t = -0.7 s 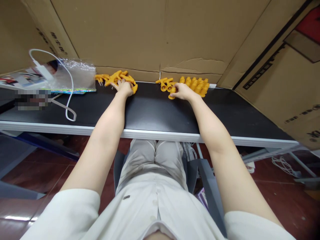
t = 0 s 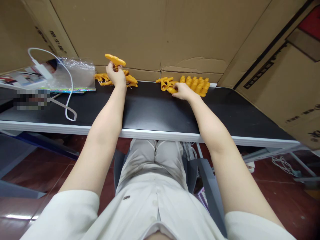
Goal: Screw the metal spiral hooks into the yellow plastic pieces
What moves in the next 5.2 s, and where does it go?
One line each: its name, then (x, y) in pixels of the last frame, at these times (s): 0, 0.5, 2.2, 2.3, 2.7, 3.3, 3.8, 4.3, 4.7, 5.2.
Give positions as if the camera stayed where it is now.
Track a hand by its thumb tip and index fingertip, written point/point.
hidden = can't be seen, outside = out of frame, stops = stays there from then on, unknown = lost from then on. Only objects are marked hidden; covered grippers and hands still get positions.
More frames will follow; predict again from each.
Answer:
yellow T-handle metal corkscrew: (115, 63) hidden hidden (147, 73) (149, 74) (153, 73) (154, 84) (152, 82) (151, 79) (151, 79)
yellow flared plastic sleeve: (172, 90) (171, 90) (169, 89) (168, 89) (167, 88) (168, 87) (168, 87) (167, 83) (166, 81) (166, 79)
right hand: (174, 95)/(172, 92) (172, 95)/(171, 92) (169, 94)/(168, 92) (168, 94)/(167, 92) (166, 93)/(165, 90) (165, 92)/(166, 89) (165, 91)/(165, 88) (163, 88)/(165, 78) (163, 79)/(170, 83) (165, 77)/(168, 80)

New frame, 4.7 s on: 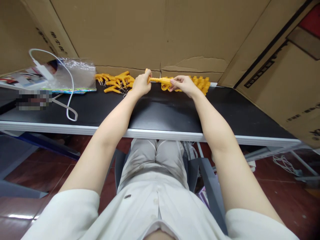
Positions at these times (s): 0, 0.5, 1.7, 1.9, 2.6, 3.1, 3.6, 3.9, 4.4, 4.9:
right hand: (164, 78)/(171, 83) (166, 77)/(168, 80) (168, 69)/(168, 84) (165, 74)/(167, 79) (169, 83)/(167, 79) (170, 80)/(167, 75) (170, 81)/(167, 78) (169, 82)/(167, 78) (168, 81)/(165, 79) (166, 84)/(166, 80)

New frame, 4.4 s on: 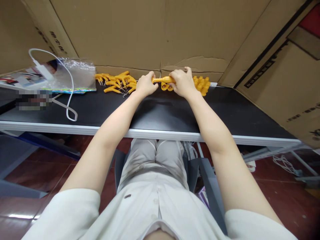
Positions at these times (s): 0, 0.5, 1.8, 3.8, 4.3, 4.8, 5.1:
yellow flared plastic sleeve: (168, 79) (168, 80) (169, 77) (158, 86) stops
yellow flared plastic sleeve: hidden hidden hidden (183, 86) (180, 88) (176, 90) (173, 90)
left hand: (156, 86)/(156, 79) (154, 85)/(157, 76) (159, 85)/(154, 67) (151, 91)/(152, 89) unknown
right hand: (168, 81)/(165, 79) (166, 84)/(166, 80) (168, 73)/(172, 72) (175, 89)/(180, 80) unknown

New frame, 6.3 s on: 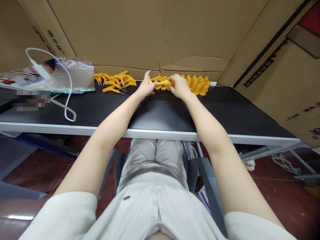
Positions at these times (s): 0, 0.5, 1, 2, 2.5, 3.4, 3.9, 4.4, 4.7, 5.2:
yellow T-handle metal corkscrew: (154, 83) (152, 79) (151, 80) (152, 80) (151, 80) (152, 79) (151, 76) (149, 71) (151, 77) (146, 81)
yellow flared plastic sleeve: (166, 83) (166, 79) (167, 80) (167, 80) (166, 80) (168, 80) (166, 76) (154, 78) (152, 84) (152, 84)
left hand: (159, 82)/(155, 74) (151, 84)/(153, 78) (151, 87)/(154, 82) (153, 86)/(153, 81) (152, 87)/(152, 82) (153, 86)/(154, 80) (151, 84)/(150, 68) (141, 85)/(137, 68) (142, 85)/(141, 70) (143, 86)/(142, 71)
right hand: (165, 86)/(165, 81) (162, 84)/(166, 75) (169, 66)/(168, 84) (168, 74)/(168, 79) (164, 78)/(169, 83) (170, 66)/(169, 80) (167, 69)/(168, 73) (153, 82)/(146, 77) (147, 88)/(147, 81) (176, 84)/(176, 79)

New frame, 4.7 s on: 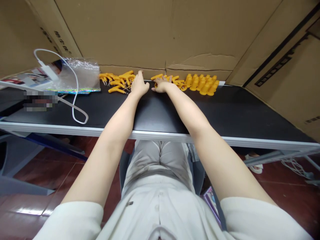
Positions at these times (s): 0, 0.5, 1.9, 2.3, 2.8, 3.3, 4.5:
yellow T-handle metal corkscrew: (157, 77) (151, 81) (151, 81) (151, 81) (151, 81) (151, 81) hidden
yellow T-handle metal corkscrew: hidden hidden (132, 83) (130, 76) (140, 73) (145, 82) (154, 87)
yellow flared plastic sleeve: hidden (187, 83) (189, 88) (185, 90) (185, 90) (185, 90) (180, 88)
left hand: (148, 86)/(146, 70) (148, 86)/(147, 71) (145, 89)/(133, 83) (132, 81)/(131, 76) (144, 62)/(139, 69) (145, 79)/(144, 77) (155, 91)/(156, 86)
right hand: (153, 88)/(153, 81) (183, 84)/(182, 79) (186, 94)/(186, 89) (182, 96)/(184, 88) (181, 96)/(183, 88) (181, 96)/(183, 88) (182, 94)/(178, 87)

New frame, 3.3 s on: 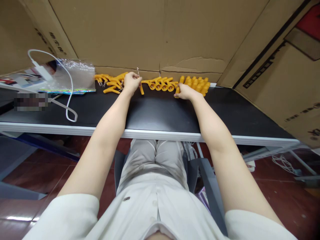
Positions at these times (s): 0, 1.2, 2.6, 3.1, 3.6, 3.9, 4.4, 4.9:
yellow T-handle metal corkscrew: (140, 83) (149, 88) (150, 83) stops
yellow flared plastic sleeve: (178, 91) (174, 89) (167, 82) stops
left hand: (140, 80)/(139, 78) (150, 91)/(150, 87) (151, 88)/(153, 82) (150, 86)/(152, 81) (150, 86)/(152, 81) (151, 86)/(152, 81) (154, 87)/(151, 82) (154, 87)/(153, 81)
right hand: (175, 96)/(176, 89) (175, 94)/(172, 88) (163, 78)/(167, 85) (168, 69)/(167, 84) (166, 72)/(172, 82) (168, 68)/(171, 82) (164, 82)/(169, 80) (170, 67)/(169, 81)

